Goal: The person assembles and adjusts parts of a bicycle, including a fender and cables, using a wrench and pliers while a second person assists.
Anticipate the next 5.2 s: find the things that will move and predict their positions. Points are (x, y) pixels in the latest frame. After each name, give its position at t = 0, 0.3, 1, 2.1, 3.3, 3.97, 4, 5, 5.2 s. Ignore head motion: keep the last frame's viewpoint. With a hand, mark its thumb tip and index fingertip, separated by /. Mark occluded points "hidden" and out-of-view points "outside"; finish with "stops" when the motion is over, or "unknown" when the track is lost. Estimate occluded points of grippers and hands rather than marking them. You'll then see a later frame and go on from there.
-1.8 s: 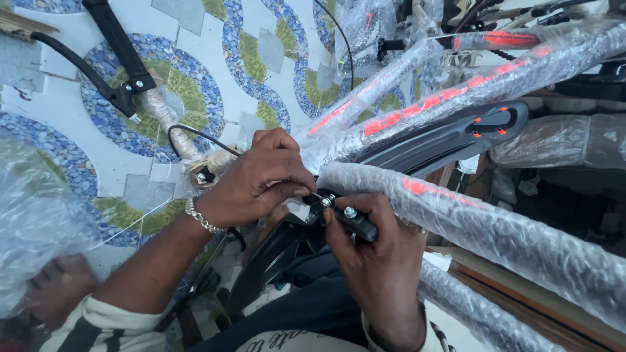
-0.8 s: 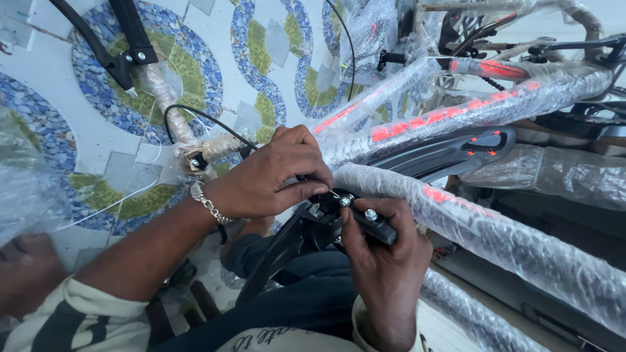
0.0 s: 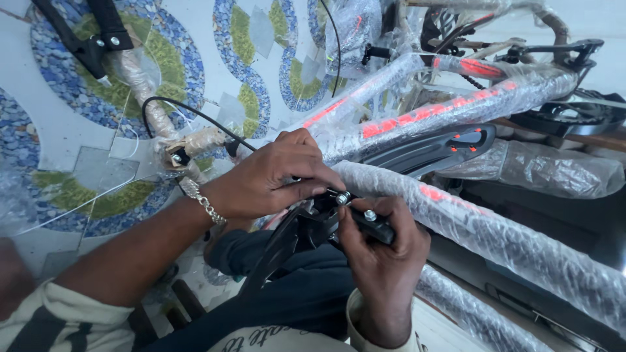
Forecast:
black brake cable: (203, 115) (208, 115) (213, 116) (219, 122) (240, 136) (240, 134) (240, 134) (256, 135) (255, 135)
black brake caliper: (367, 217) (363, 219) (356, 221) (350, 231) (334, 242) stops
left hand: (323, 198)/(339, 191) (322, 196)/(329, 188) (317, 197)/(330, 190) (315, 203)/(317, 195) (300, 207)/(314, 200) (294, 211)/(308, 201) (293, 212)/(308, 201) (309, 235)/(330, 206) (306, 225)/(323, 208)
right hand: (343, 210)/(362, 211) (341, 210)/(361, 212) (333, 213)/(357, 215) (328, 223)/(351, 220) (314, 234)/(338, 228) (318, 232)/(344, 225) stops

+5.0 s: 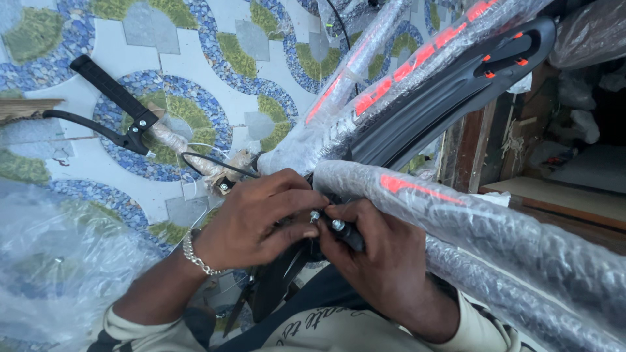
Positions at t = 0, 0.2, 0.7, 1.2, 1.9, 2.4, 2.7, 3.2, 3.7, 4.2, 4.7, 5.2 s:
black brake cable: (225, 165) (227, 164) (228, 162) (227, 163) (225, 160) (220, 158) (216, 156) (223, 155) (223, 156) (224, 157) (221, 158) (198, 166)
black brake caliper: (338, 227) (337, 228) (336, 226) (336, 225) (337, 225) (341, 223) (342, 225) (342, 232) (342, 230) (342, 228) (345, 225) (350, 206)
left hand: (312, 231)/(320, 200) (309, 222)/(316, 203) (308, 218)/(311, 201) (306, 221)/(312, 200) (299, 216)/(305, 205) (296, 211)/(300, 204) (291, 200)/(305, 191) (300, 183)/(305, 183) (300, 183)/(302, 179) (300, 190)/(305, 182) (302, 208)/(324, 189) (311, 217)/(324, 187)
right hand: (323, 227)/(339, 213) (320, 227)/(339, 213) (324, 228)/(338, 210) (325, 224)/(340, 210) (321, 229)/(342, 213) (324, 222)/(348, 212) (325, 225)/(348, 214) (326, 228)/(347, 220) (328, 227)/(348, 220) (329, 227)/(348, 217) (325, 226)/(351, 213) (327, 215)/(356, 196)

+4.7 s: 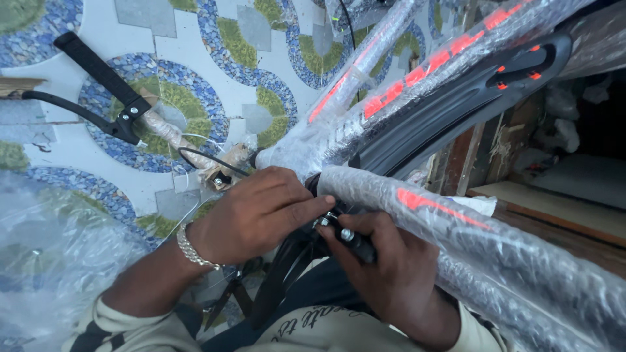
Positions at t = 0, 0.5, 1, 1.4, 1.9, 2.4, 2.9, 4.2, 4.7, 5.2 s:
black brake cable: (223, 163) (202, 169) (174, 202) (177, 207) (177, 194) (163, 204) (167, 193) (181, 164) stops
black brake caliper: (347, 236) (354, 218) (360, 186) (355, 162) (357, 148) (347, 171) (336, 178) (339, 165) (337, 167) (345, 151)
left hand: (304, 217)/(329, 200) (313, 227)/(328, 198) (339, 197)/(335, 177) (339, 171)/(336, 149) (327, 143)/(332, 122) (337, 148)/(327, 116) (320, 132)/(318, 116) (388, 208)/(320, 135) (400, 211)/(321, 144) (402, 200)/(325, 144)
right hand: (326, 235)/(354, 224) (329, 225)/(360, 208) (371, 213)/(381, 186) (358, 220)/(361, 198) (374, 207)/(383, 191) (348, 186)/(353, 174) (351, 177)/(355, 169) (346, 167)/(352, 160) (347, 173)/(354, 167) (351, 232)/(340, 192)

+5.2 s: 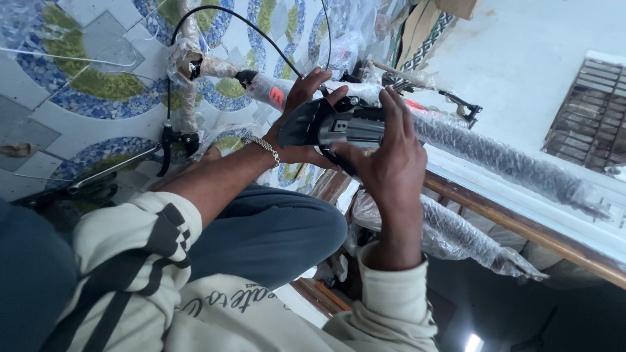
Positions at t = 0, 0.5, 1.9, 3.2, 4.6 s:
black brake cable: (235, 14) (235, 14) (242, 17) (221, 35) (230, 26)
black brake caliper: (342, 107) (344, 106) (357, 115) (351, 111) (357, 116)
left hand: (340, 167)/(344, 90) (340, 168)/(342, 83) (329, 88)/(332, 86) (303, 90)/(308, 85) (370, 78)/(374, 72)
right hand: (334, 146)/(386, 91) (342, 177)/(386, 106) (352, 169)/(372, 151) (349, 169)/(371, 159) (350, 162)/(370, 148)

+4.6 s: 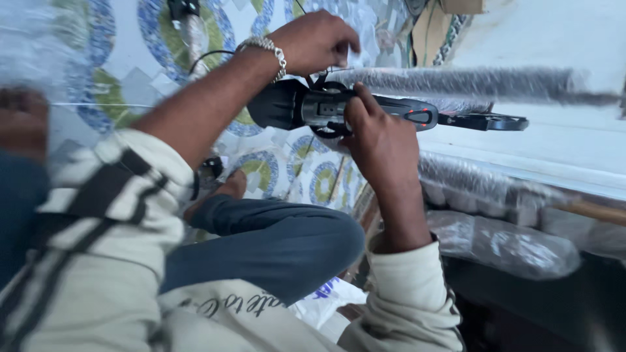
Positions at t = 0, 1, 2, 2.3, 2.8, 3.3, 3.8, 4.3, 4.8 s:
steel wrench: hidden hidden (393, 87) (368, 46) (352, 54) (346, 52) (357, 87) (349, 53) (362, 67)
black brake cable: (221, 52) (242, 59) stops
black brake caliper: (337, 93) (322, 87) (326, 92) (328, 92) (329, 93) stops
left hand: (347, 59)/(350, 53) (365, 133)/(360, 88) (373, 134)/(360, 93) (375, 134)/(366, 96) (380, 135)/(368, 95) stops
right hand: (344, 142)/(357, 119) (358, 137)/(360, 107) (448, 58)/(405, 56) (373, 36)/(371, 42) (365, 25)/(367, 25) (351, 33)/(348, 26) (364, 86)/(375, 90) (362, 30)/(363, 33) (373, 52)/(384, 53)

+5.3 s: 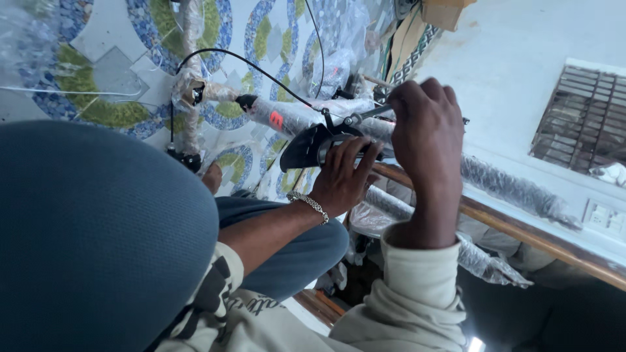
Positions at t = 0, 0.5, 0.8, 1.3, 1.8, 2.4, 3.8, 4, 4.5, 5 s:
steel wrench: (377, 110) (374, 102) (386, 152) (367, 103) (369, 137) (375, 107) (373, 117) (371, 136) (364, 106) (370, 138)
right hand: (396, 99)/(396, 98) (382, 92)/(388, 85) (397, 139)/(399, 140) (378, 88)/(382, 87) (387, 144)/(387, 143) (387, 98)/(391, 97) (384, 105)/(392, 104) (391, 140)/(392, 142) (376, 92)/(377, 93) (385, 142)/(390, 147)

